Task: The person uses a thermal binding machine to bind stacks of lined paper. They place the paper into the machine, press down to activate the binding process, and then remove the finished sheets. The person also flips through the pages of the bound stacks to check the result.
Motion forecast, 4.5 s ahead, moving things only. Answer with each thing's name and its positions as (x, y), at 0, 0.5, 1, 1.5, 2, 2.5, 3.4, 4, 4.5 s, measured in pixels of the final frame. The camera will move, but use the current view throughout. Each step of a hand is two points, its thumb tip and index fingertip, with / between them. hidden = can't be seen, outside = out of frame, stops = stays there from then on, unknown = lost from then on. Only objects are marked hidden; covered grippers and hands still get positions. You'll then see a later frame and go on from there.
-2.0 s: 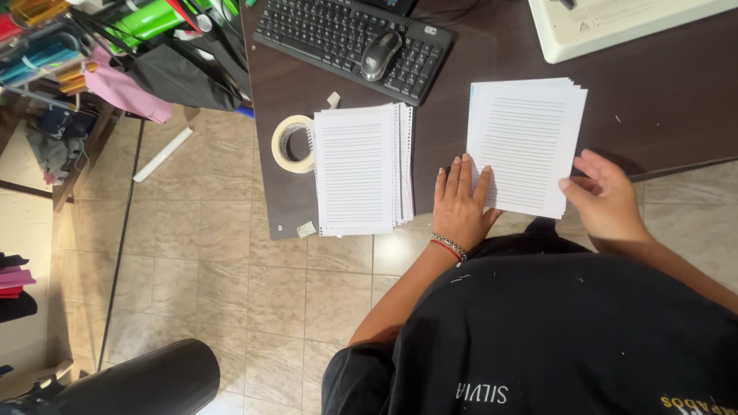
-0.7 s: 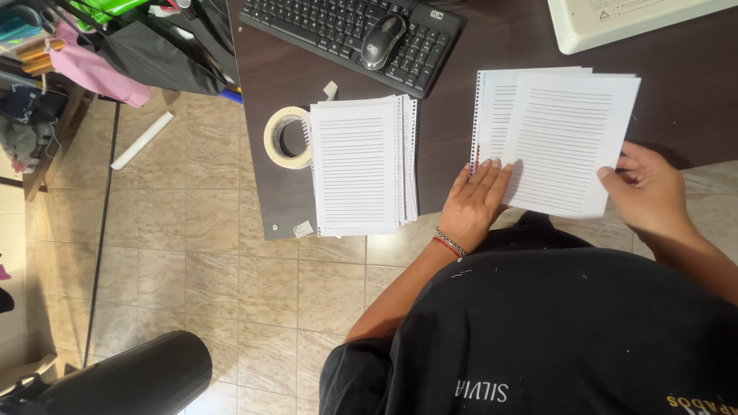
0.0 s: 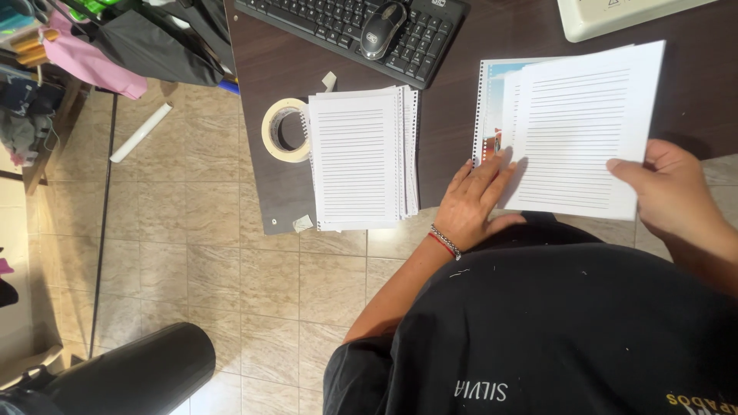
thin batch of lined sheets: (580, 136) (547, 102) (556, 109) (569, 120) (527, 121) (683, 108) outside outside outside
left hand: (527, 218)/(511, 166) (503, 168)/(514, 151) (500, 164)/(500, 160) (520, 174)/(516, 161) (499, 178)/(498, 174) (637, 147)/(669, 141) (679, 90)/(682, 78) (676, 77)/(655, 64) (712, 74)/(686, 64)
right hand: (611, 167)/(607, 151) (631, 117)/(686, 12) (621, 94)/(603, 71) (612, 105)/(603, 93) (651, 91)/(638, 89) (723, 84)/(678, 77) outside outside outside

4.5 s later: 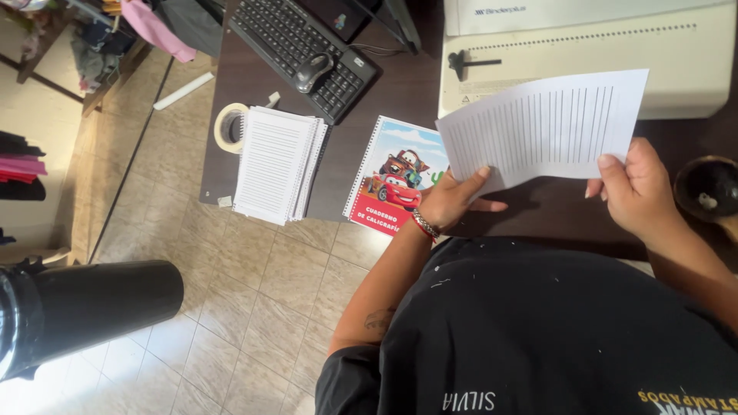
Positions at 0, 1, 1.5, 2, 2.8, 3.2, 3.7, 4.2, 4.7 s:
thin batch of lined sheets: (542, 129) (546, 160) (549, 153) (554, 108) (539, 84) (544, 86) (538, 78) (541, 69) (548, 63)
left hand: (487, 169)/(494, 157) (474, 164)/(485, 156) (477, 164)/(482, 148) (497, 135)/(505, 129) (498, 113)/(512, 85) (503, 119)/(516, 90) (500, 116)/(515, 85) (499, 106)/(520, 79) (502, 102)/(522, 76)
right hand: (601, 156)/(595, 148) (589, 176)/(588, 165) (589, 169)/(588, 160) (602, 148)/(596, 134) (600, 119)/(598, 115) (604, 124)/(606, 117) (593, 114)/(620, 86) (598, 102)/(619, 76) (605, 92)/(620, 68)

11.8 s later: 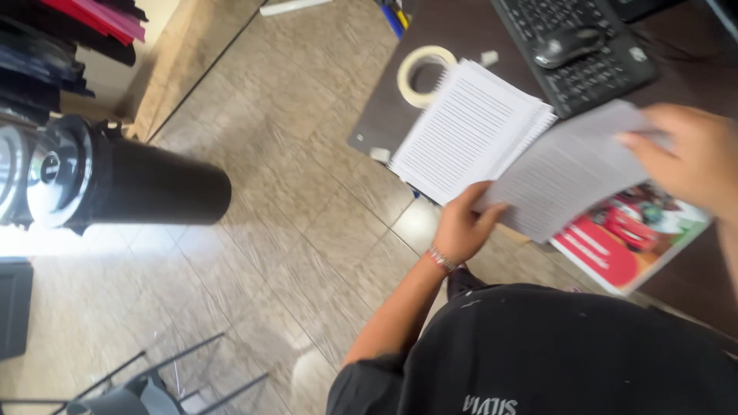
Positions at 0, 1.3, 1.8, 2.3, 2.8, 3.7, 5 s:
thin batch of lined sheets: (565, 171) (432, 113) hidden hidden hidden hidden hidden
thick stack of punched lined paper: (470, 136) (470, 136) (470, 136) (467, 143) (466, 143) (468, 143) (503, 135)
left hand: (507, 206)/(499, 185) (451, 175)/(455, 181) (367, 200)/(383, 202) (431, 195)/(430, 204) (430, 190)/(421, 203) (430, 188)/(428, 198) (437, 159)/(434, 147)
right hand: (629, 138)/(637, 121) (469, 138)/(434, 141) (472, 112)/(489, 78) (462, 101)/(485, 75) (473, 98)/(483, 72) (490, 105)/(490, 90) (543, 137)/(552, 109)

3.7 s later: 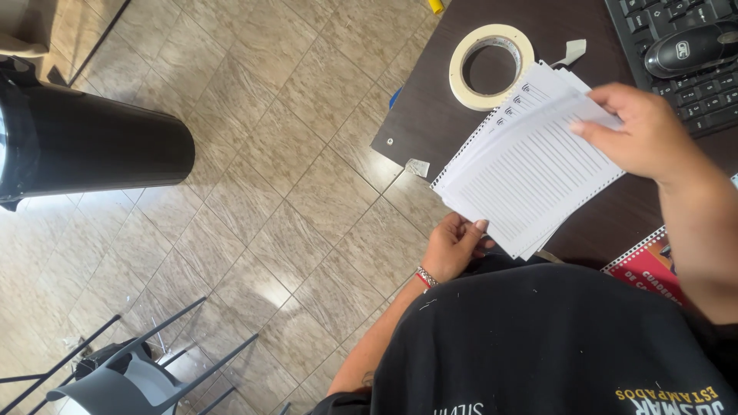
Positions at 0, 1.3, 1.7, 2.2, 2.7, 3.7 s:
thick stack of punched lined paper: (530, 165) (598, 180) (598, 193) (597, 192) (585, 188) (527, 116)
notebook stack with Cars cartoon cover: (669, 263) (669, 263) (669, 263) (669, 263) (669, 263) (530, 171)
left hand: (484, 222)/(478, 230) (516, 211)/(511, 191) (545, 223)/(527, 193) (533, 214)/(521, 193) (528, 206)/(528, 194) (464, 169)/(456, 155)
right hand: (577, 129)/(577, 108) (661, 198)/(688, 171) (631, 214)/(670, 180) (641, 210)/(677, 187) (635, 268)/(692, 212) (512, 230)/(508, 210)

